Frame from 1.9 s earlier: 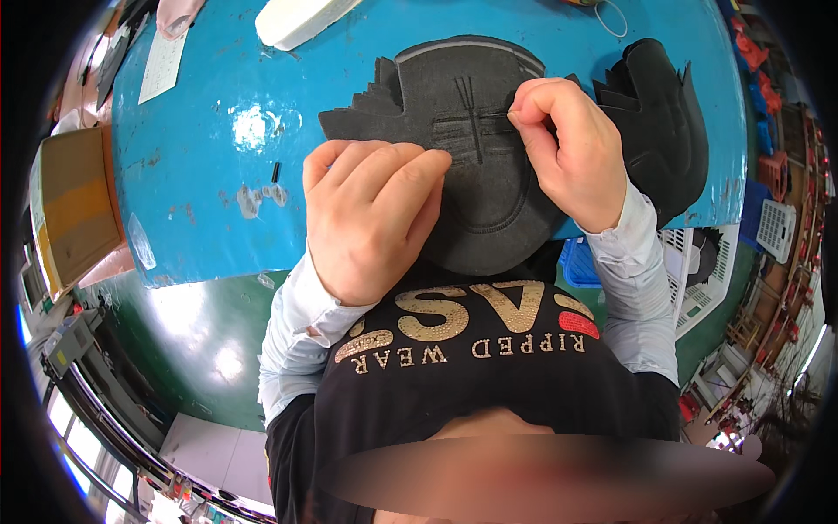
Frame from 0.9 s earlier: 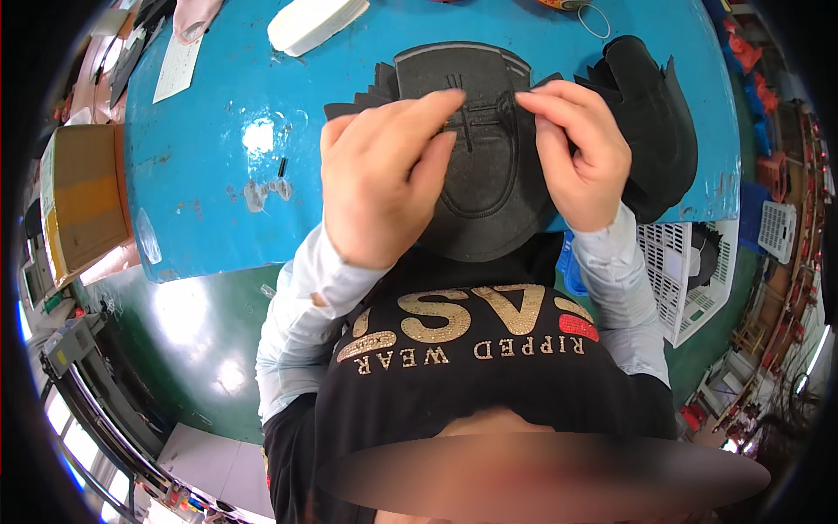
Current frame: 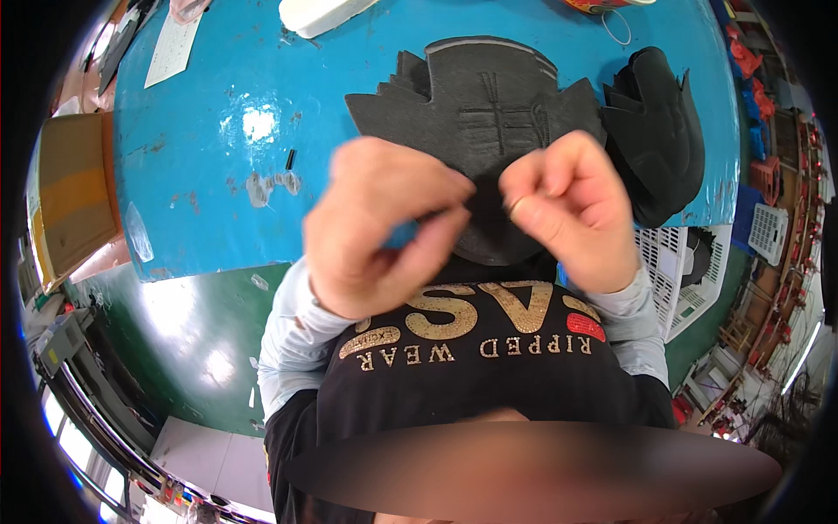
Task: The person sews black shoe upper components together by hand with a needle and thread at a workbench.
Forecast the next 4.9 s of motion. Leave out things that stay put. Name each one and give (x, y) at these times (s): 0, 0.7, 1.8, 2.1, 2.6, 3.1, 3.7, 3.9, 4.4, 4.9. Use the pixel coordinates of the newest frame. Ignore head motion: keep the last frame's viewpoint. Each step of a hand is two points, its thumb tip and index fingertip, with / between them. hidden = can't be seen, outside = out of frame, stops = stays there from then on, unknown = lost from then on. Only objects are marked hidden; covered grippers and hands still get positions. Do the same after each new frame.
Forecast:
left hand: (449, 207)/(456, 189) (425, 155)/(464, 116) (472, 222)/(468, 193) (484, 240)/(475, 216) (491, 237)/(471, 216) (437, 176)/(447, 166) (436, 175)/(475, 136) (439, 170)/(474, 132) (433, 156)/(466, 116) (393, 148)/(394, 126)
right hand: (516, 211)/(550, 182) (502, 123)/(496, 109) (483, 220)/(493, 198) (485, 231)/(495, 209) (487, 226)/(502, 211) (519, 149)/(540, 139) (515, 138)/(513, 121) (526, 143)/(503, 124) (557, 137)/(548, 111) (542, 139)/(530, 112)

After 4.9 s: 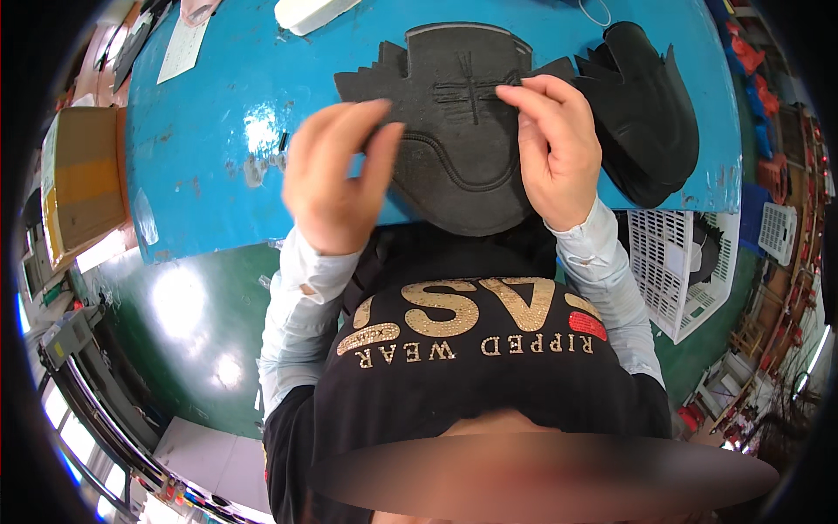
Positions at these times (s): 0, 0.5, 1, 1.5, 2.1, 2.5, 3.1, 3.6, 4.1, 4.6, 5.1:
small black strip piece: (283, 141) (283, 141) (361, 145) (482, 164) (484, 184) (500, 191) hidden hidden hidden hidden hidden
left hand: (379, 129)/(376, 106) (331, 178)/(332, 150) (287, 132)/(284, 125) (459, 171)/(449, 149) (477, 205)/(471, 181) (479, 203)/(484, 183) (451, 155)/(468, 137) (451, 164)/(490, 125) (465, 182)/(481, 159) (471, 205)/(473, 186) (434, 163)/(446, 147)
right hand: (525, 118)/(508, 89) (531, 112)/(510, 79) (538, 109)/(548, 73) (496, 176)/(515, 150) (494, 203)/(526, 170) (496, 204)/(527, 167) (516, 131)/(529, 123) (537, 134)/(527, 115) (509, 180)/(519, 156) (487, 204)/(507, 171) (489, 139)/(482, 123)

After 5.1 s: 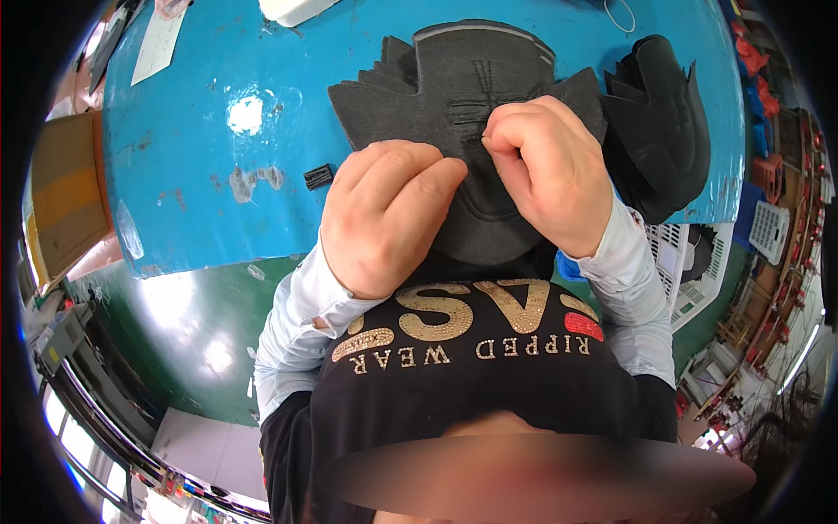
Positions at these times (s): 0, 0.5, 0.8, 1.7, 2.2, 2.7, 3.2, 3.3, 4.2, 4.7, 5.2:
black shoe upper panel: (471, 131) (471, 131) (471, 131) (476, 132) (505, 132) (668, 122) (659, 120) stops
left hand: (439, 177)/(455, 165) (438, 187)/(472, 138) (445, 180)/(465, 138) (416, 154)/(437, 139) (373, 164)/(384, 147) (488, 173)/(504, 151) (471, 200)/(477, 178) (470, 193)/(476, 166) (459, 186)/(491, 166) (468, 170)/(489, 156) (472, 210)/(483, 194)
right hand: (499, 152)/(496, 139) (525, 155)/(511, 127) (502, 159)/(488, 138) (521, 152)/(587, 117) (606, 156)/(631, 151) (625, 163)/(645, 150) (493, 196)/(517, 176) (496, 190)/(525, 175) (523, 127)/(539, 126) (540, 138)/(524, 122) (515, 189)/(536, 168)

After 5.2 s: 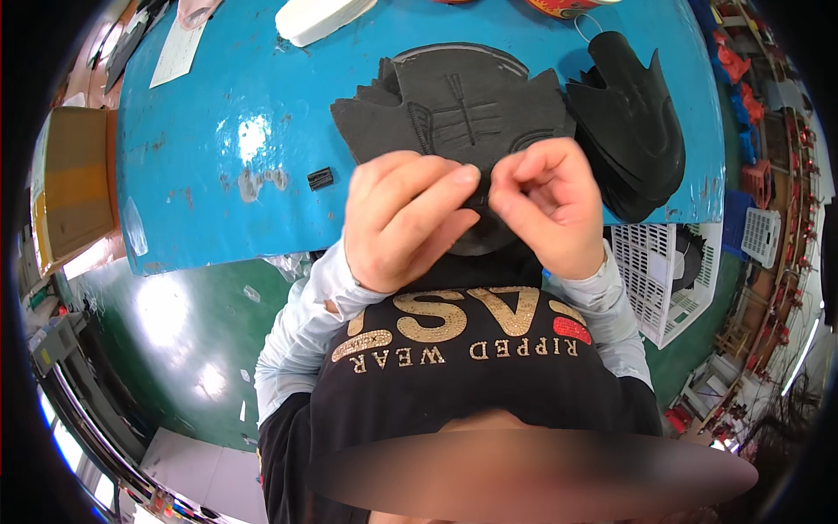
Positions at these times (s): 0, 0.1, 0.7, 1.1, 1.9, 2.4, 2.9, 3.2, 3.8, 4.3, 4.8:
left hand: (459, 209)/(467, 189) (442, 208)/(448, 178) (442, 192)/(452, 145) (434, 188)/(452, 141) (323, 166)/(318, 132) (344, 193)/(338, 178) (403, 193)/(408, 163) (428, 190)/(441, 161) (435, 181)/(455, 144) (428, 181)/(448, 141) (438, 169)/(452, 133)
right hand: (497, 187)/(514, 167) (500, 157)/(517, 140) (479, 143)/(478, 133) (487, 155)/(470, 140) (525, 133)/(522, 123) (502, 148)/(498, 132) (479, 154)/(491, 140) (479, 132)/(490, 118) (482, 141)/(483, 132) (484, 151)/(472, 139) (527, 128)/(507, 117)

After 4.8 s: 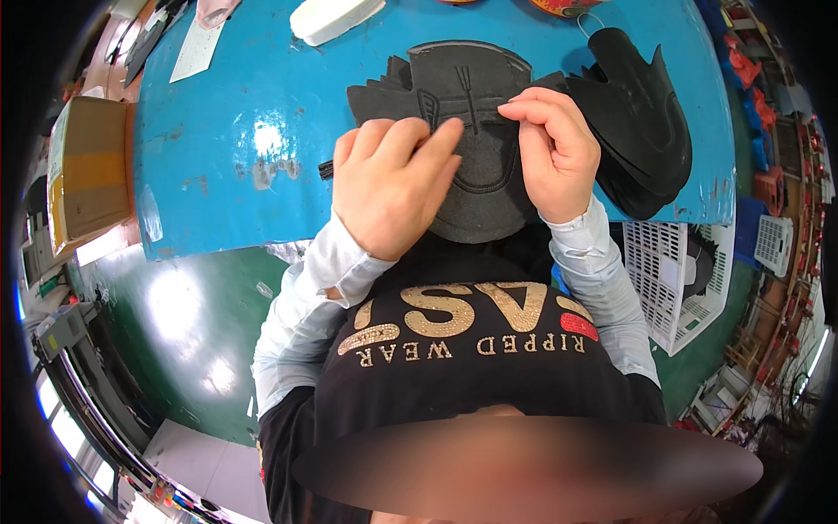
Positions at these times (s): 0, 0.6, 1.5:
right hand: (530, 122)/(509, 110) (523, 116)/(500, 107) (497, 128)/(480, 116)

